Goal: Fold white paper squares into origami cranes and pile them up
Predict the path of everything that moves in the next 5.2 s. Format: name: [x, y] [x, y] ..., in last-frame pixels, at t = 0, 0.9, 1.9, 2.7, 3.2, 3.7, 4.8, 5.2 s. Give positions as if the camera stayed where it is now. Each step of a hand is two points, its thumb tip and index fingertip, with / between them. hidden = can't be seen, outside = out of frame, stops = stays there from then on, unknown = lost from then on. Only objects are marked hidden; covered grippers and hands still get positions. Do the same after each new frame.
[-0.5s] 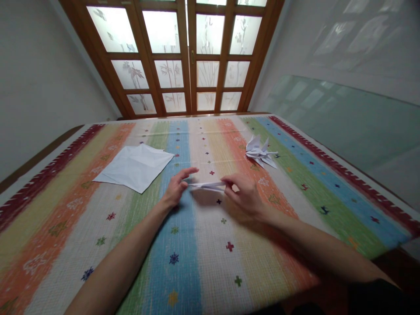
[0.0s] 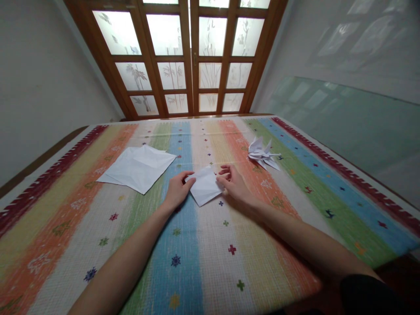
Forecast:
partly folded white origami paper: [205, 186] [205, 186] [207, 183] [202, 181] [200, 178] [201, 180] [205, 182] [209, 189]
left hand: [194, 177]/[194, 174] [209, 203]/[201, 179] [204, 197]/[200, 172] [204, 197]/[201, 172] [203, 187]/[195, 167] [204, 191]/[195, 169] [194, 186]/[195, 171] [199, 186]/[198, 169]
right hand: [220, 177]/[219, 169] [209, 199]/[206, 176] [217, 190]/[215, 182] [197, 207]/[195, 191] [201, 202]/[194, 183] [204, 203]/[199, 196] [214, 190]/[216, 189] [209, 181]/[207, 182]

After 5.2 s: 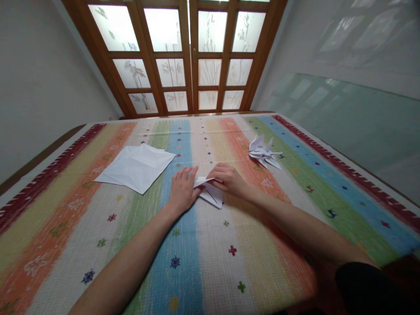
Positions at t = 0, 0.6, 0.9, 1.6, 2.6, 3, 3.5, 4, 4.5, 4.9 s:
partly folded white origami paper: [209, 189] [208, 182] [208, 182] [205, 178] [207, 178] [207, 176] [206, 193] [208, 193] stops
left hand: [199, 186]/[197, 169] [203, 187]/[206, 187] [208, 196]/[207, 188] [205, 193]/[204, 193] [207, 197]/[209, 194] [209, 201]/[211, 193] [198, 177]/[197, 175] [198, 182]/[200, 183] [208, 206]/[209, 187] [206, 200]/[208, 183]
right hand: [209, 181]/[207, 182] [215, 179]/[203, 174] [222, 190]/[214, 191] [211, 185]/[213, 187] [210, 180]/[213, 175] [208, 169]/[208, 166] [203, 177]/[208, 179] [213, 181]/[212, 182] [214, 186]/[210, 188] [218, 196]/[212, 195]

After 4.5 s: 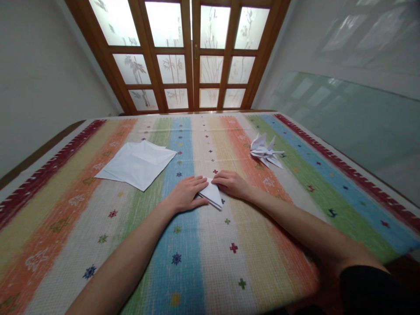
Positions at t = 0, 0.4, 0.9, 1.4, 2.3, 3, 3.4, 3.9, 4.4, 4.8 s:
partly folded white origami paper: [211, 192] [212, 193] [211, 191] [210, 190] [209, 177] [208, 180] [213, 190] stops
left hand: [209, 203]/[210, 185] [207, 198]/[209, 181] [207, 197]/[208, 180] [208, 198]/[204, 174] [209, 194]/[199, 166] [206, 189]/[202, 171] [204, 195]/[206, 190] [200, 191]/[201, 192] [200, 188]/[197, 191] [200, 184]/[196, 188]
right hand: [215, 184]/[211, 185] [219, 194]/[213, 193] [226, 218]/[214, 213] [216, 188]/[213, 176] [220, 176]/[218, 169] [217, 184]/[214, 180] [216, 185]/[208, 181] [217, 192]/[214, 193] [218, 184]/[220, 188] [218, 181]/[220, 186]

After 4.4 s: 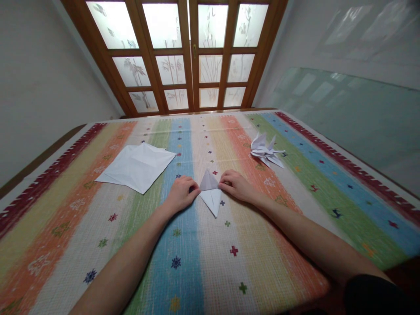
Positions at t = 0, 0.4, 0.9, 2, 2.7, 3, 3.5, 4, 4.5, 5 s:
left hand: [199, 189]/[197, 193] [200, 186]/[195, 190] [201, 190]/[212, 188] [201, 187]/[200, 180] [200, 192]/[202, 195] [205, 192]/[201, 194] [202, 188]/[199, 184] [200, 187]/[201, 187] [199, 189]/[199, 191] [198, 191]/[197, 193]
right hand: [218, 185]/[220, 189] [218, 182]/[221, 187] [219, 184]/[218, 184] [218, 187]/[216, 184] [221, 189]/[216, 194] [215, 188]/[211, 180] [216, 184]/[212, 177] [218, 183]/[216, 186] [218, 190]/[216, 192] [219, 191]/[216, 192]

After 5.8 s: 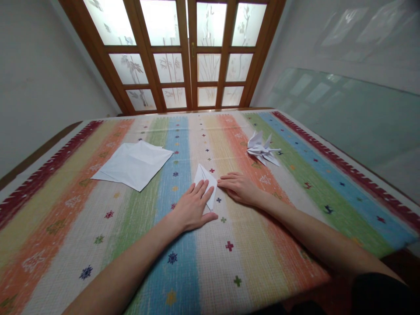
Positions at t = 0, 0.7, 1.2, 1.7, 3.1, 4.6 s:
left hand: [218, 214]/[214, 189] [204, 198]/[202, 184] [199, 186]/[201, 186] [207, 202]/[204, 194] [205, 189]/[205, 190] [199, 189]/[196, 195]
right hand: [224, 187]/[216, 186] [217, 183]/[214, 185] [215, 185]/[210, 184] [217, 190]/[215, 192] [216, 179]/[217, 183] [209, 188]/[213, 192]

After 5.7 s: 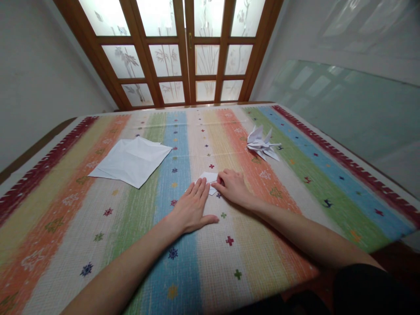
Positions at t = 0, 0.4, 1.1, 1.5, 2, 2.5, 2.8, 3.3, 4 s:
partly folded white origami paper: [210, 183] [213, 183] [207, 183] [208, 182] [207, 182] [215, 182] [216, 181] [214, 175] [205, 184]
left hand: [219, 221]/[211, 186] [218, 217]/[211, 186] [218, 210]/[208, 193] [217, 210]/[207, 188] [218, 212]/[206, 189] [212, 198]/[210, 191] [211, 194]/[213, 186] [203, 179]/[207, 178] [201, 178]/[197, 176]
right hand: [213, 182]/[219, 185] [219, 178]/[219, 172] [208, 179]/[209, 183] [211, 183]/[207, 185] [216, 185]/[210, 187] [232, 167]/[229, 166] [228, 171]/[227, 169] [232, 167]/[231, 159] [215, 188]/[207, 183]

